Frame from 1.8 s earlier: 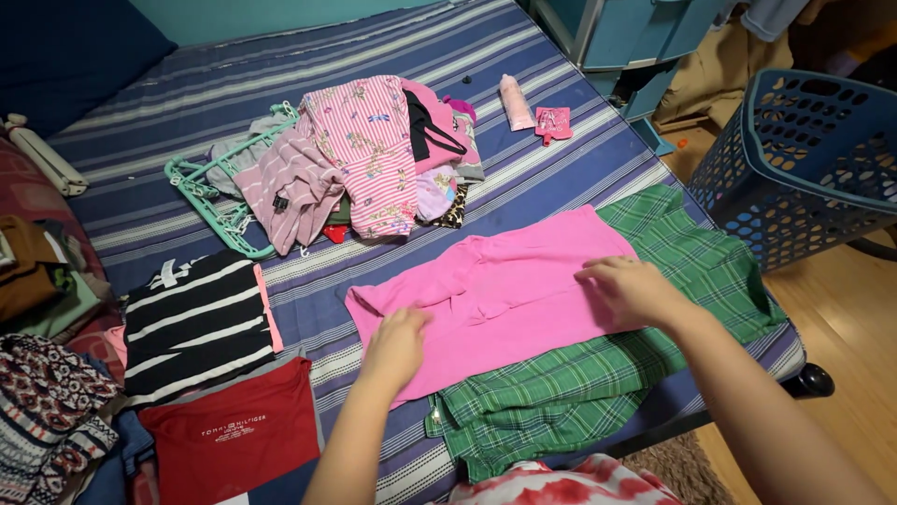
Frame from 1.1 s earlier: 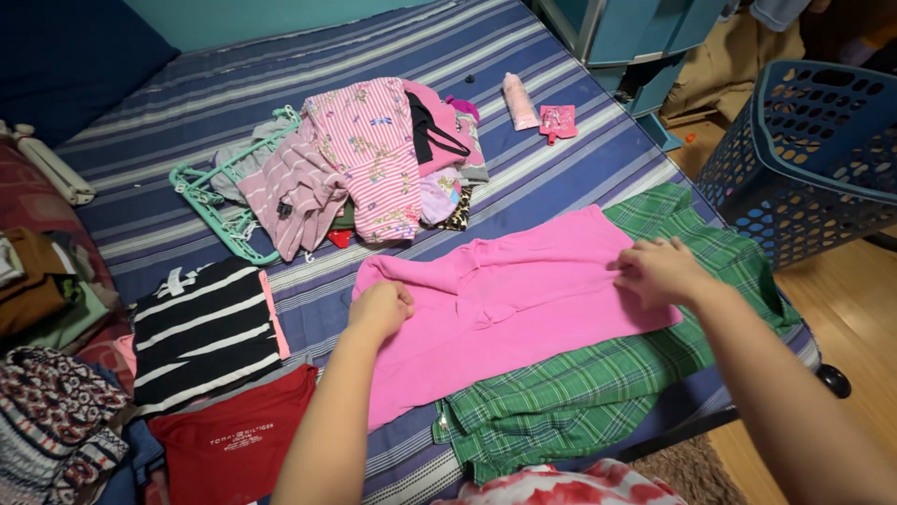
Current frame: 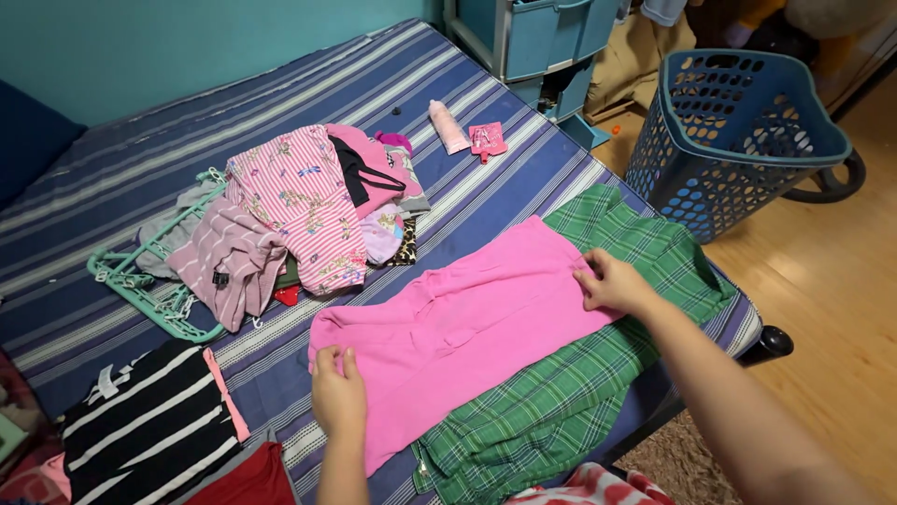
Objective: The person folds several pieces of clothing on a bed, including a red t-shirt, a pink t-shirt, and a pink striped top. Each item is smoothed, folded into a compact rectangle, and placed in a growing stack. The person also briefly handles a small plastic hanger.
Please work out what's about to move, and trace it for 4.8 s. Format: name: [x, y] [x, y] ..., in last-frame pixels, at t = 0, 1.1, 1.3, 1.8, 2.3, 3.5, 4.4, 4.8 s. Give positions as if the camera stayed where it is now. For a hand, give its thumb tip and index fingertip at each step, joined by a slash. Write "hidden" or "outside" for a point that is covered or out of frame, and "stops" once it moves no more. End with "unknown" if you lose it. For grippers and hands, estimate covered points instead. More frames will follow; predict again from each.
left hand: [348, 351]/[336, 352] [467, 380]/[465, 345] [418, 408]/[401, 368] [370, 368]/[353, 345] [364, 398]/[370, 390] [384, 325]/[390, 297] [410, 323]/[398, 299] [419, 329]/[396, 300]
right hand: [576, 276]/[584, 265] [555, 313]/[555, 271] [572, 307]/[580, 262] [471, 342]/[459, 298] [448, 347]/[440, 345] [527, 239]/[504, 227] [523, 232]/[527, 212] [523, 214]/[530, 203]

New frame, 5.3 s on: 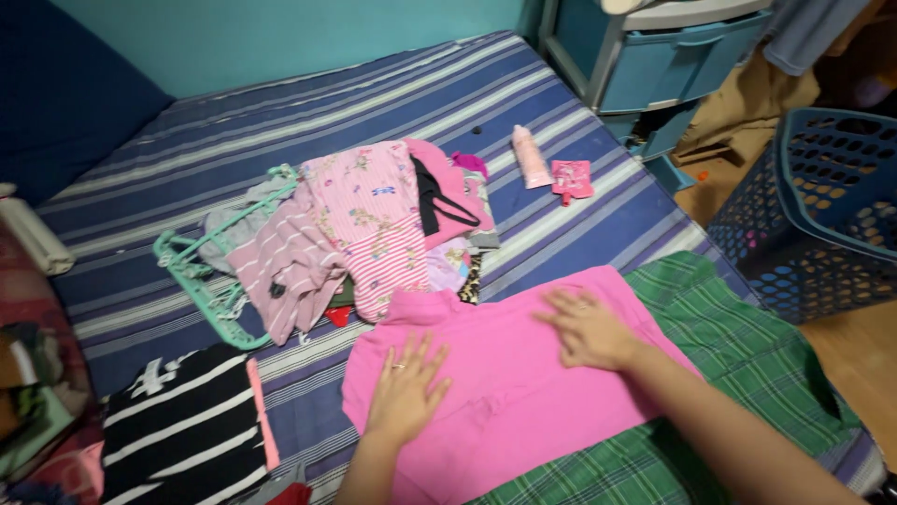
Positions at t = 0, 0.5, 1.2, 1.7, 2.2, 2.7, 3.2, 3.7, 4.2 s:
bright pink t-shirt: [512, 382] [509, 384] [536, 384] [527, 400] [528, 397] [517, 405] [516, 402] [512, 411] [517, 411]
left hand: [448, 383]/[446, 348] [377, 359]/[343, 329] [402, 332]/[388, 313] [410, 447]/[408, 432] [419, 474]/[427, 449] [446, 408]/[455, 390] [415, 417]/[393, 380] [393, 433]/[364, 397] [411, 494]/[408, 472]
right hand: [559, 349]/[534, 312] [581, 309]/[579, 268] [634, 285]/[632, 269] [657, 339]/[645, 322] [653, 347]/[637, 325] [535, 369]/[529, 316] [581, 367]/[583, 319] [590, 357]/[598, 314] [495, 441]/[481, 434]

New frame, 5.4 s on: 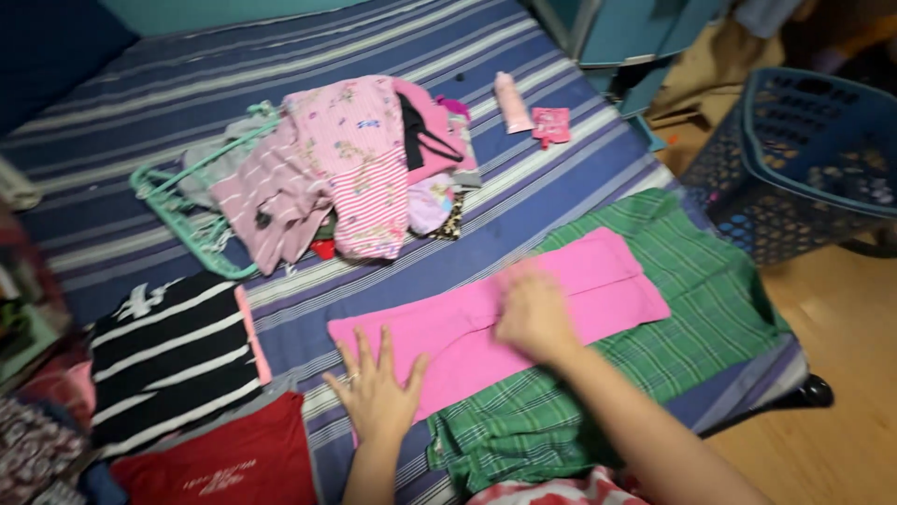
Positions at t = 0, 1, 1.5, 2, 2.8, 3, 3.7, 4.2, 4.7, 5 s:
bright pink t-shirt: [498, 320] [495, 326] [430, 347] [419, 354] [417, 357] [423, 357] [419, 355] [425, 354] [385, 375] [408, 346]
left hand: [423, 356]/[383, 325] [514, 343]/[487, 301] [474, 287]/[485, 283] [363, 355]/[372, 334] [420, 338]/[407, 314] [456, 336]/[442, 301] [427, 334]/[405, 306] [410, 364]/[414, 351] [371, 367]/[406, 356] [321, 334]/[370, 301]
right hand: [506, 311]/[502, 283] [617, 285]/[618, 265] [504, 333]/[488, 305] [501, 319]/[485, 306] [431, 345]/[421, 301] [427, 352]/[419, 309] [439, 330]/[432, 297] [463, 315]/[480, 292] [460, 408]/[410, 375] [517, 401]/[486, 413]

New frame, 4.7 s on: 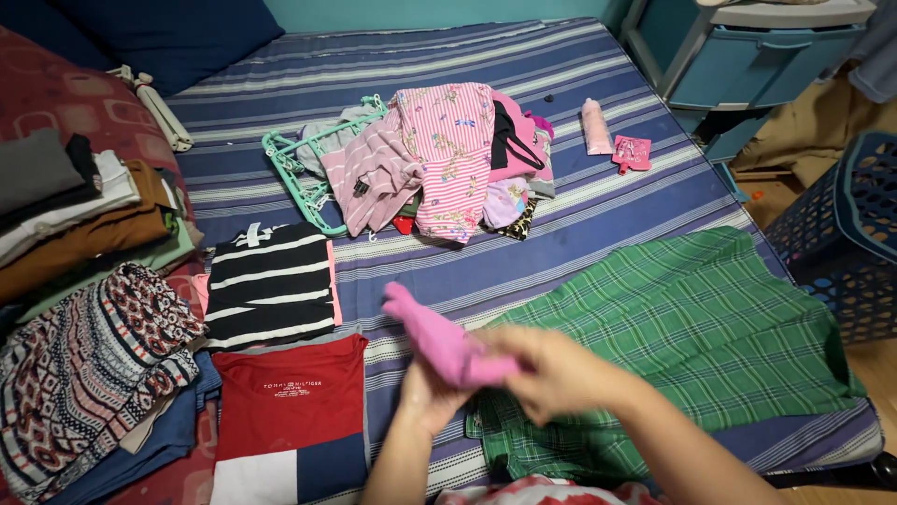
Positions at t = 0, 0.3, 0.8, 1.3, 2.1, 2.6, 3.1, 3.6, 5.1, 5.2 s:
bright pink t-shirt: [446, 341] [474, 317] [517, 335] [513, 332] [508, 344] [500, 327] [389, 358] [305, 406] [292, 400] [293, 398]
left hand: [430, 336]/[461, 337] [399, 293]/[443, 275] [450, 317]/[436, 295] [523, 330]/[520, 304] [457, 361]/[442, 351] [422, 338]/[415, 331] [336, 367]/[333, 320] [268, 413]/[243, 400] [238, 398]/[258, 368] [238, 398]/[257, 369]
right hand: [514, 376]/[475, 336] [567, 385]/[537, 387] [592, 322]/[580, 307] [529, 334]/[530, 300] [511, 339]/[505, 301] [501, 309]/[500, 288] [417, 309]/[409, 281] [351, 408]/[353, 345] [350, 437]/[363, 434] [352, 430]/[365, 430]

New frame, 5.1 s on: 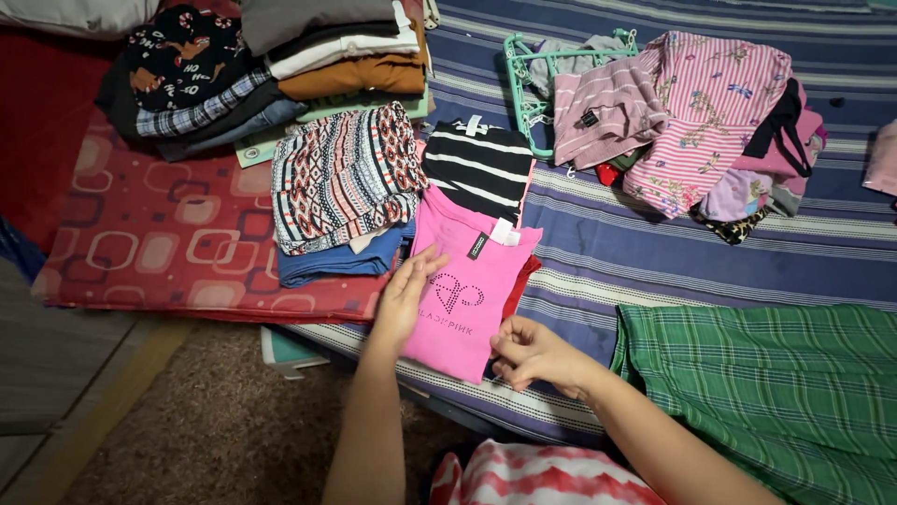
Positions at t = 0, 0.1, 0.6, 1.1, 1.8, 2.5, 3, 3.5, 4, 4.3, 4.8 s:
bright pink t-shirt: [460, 288] [462, 286] [461, 286] [462, 284] [466, 289] [476, 284] [496, 264] stops
pale pink top with white stripes: [607, 112] [607, 112] [607, 112] [607, 112] [607, 112] [607, 112] [607, 112] [607, 112] [618, 115] [608, 113] [733, 244]
left hand: [420, 262]/[437, 248] [421, 263]/[437, 248] [420, 261]/[437, 248] [436, 267]/[440, 251] [433, 264]/[442, 252] [516, 312]/[495, 262] [658, 367]/[653, 315] [640, 328]/[639, 289] [628, 190]/[632, 173] [624, 145]/[627, 129] [781, 167]/[824, 157]
right hand: [492, 344]/[501, 349] [496, 339]/[504, 346] [499, 329]/[496, 336] [494, 335]/[498, 324] [497, 343]/[499, 342] [597, 330]/[585, 303] [665, 356]/[688, 316] [676, 351]/[692, 316] [683, 352]/[695, 322] [684, 353]/[693, 321] [735, 290]/[767, 252]

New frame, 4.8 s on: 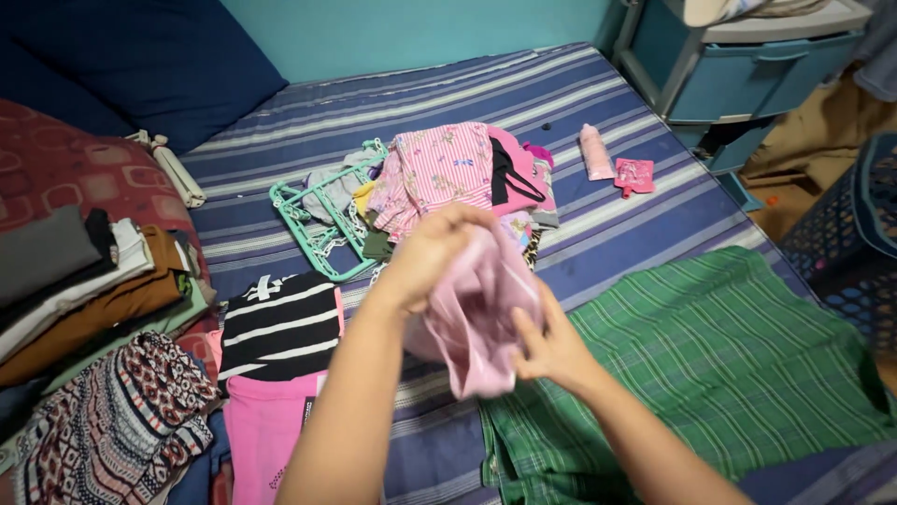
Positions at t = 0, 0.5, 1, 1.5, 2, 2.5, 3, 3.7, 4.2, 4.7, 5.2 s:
pale pink top with white stripes: [476, 306] [569, 263] [671, 152] [603, 330] [601, 370] [600, 370] [601, 370] [601, 382] [570, 186] [545, 364] [555, 202]
left hand: [472, 235]/[491, 216] [438, 270]/[438, 246] [486, 121]/[495, 105] [480, 404]/[497, 394] [464, 463]/[485, 461] [558, 372]/[538, 329] [488, 365]/[476, 337] [473, 341]/[468, 348] [476, 156]/[470, 151] [489, 449]/[489, 440] [473, 213]/[476, 181]
right hand: [519, 322]/[524, 280] [668, 198]/[672, 164] outside [752, 449]/[712, 413] [798, 504]/[738, 467] [633, 370]/[638, 325] [634, 341]/[631, 306] [570, 295]/[568, 280] [755, 58]/[761, 41] [684, 407]/[674, 397] [729, 200]/[737, 184]

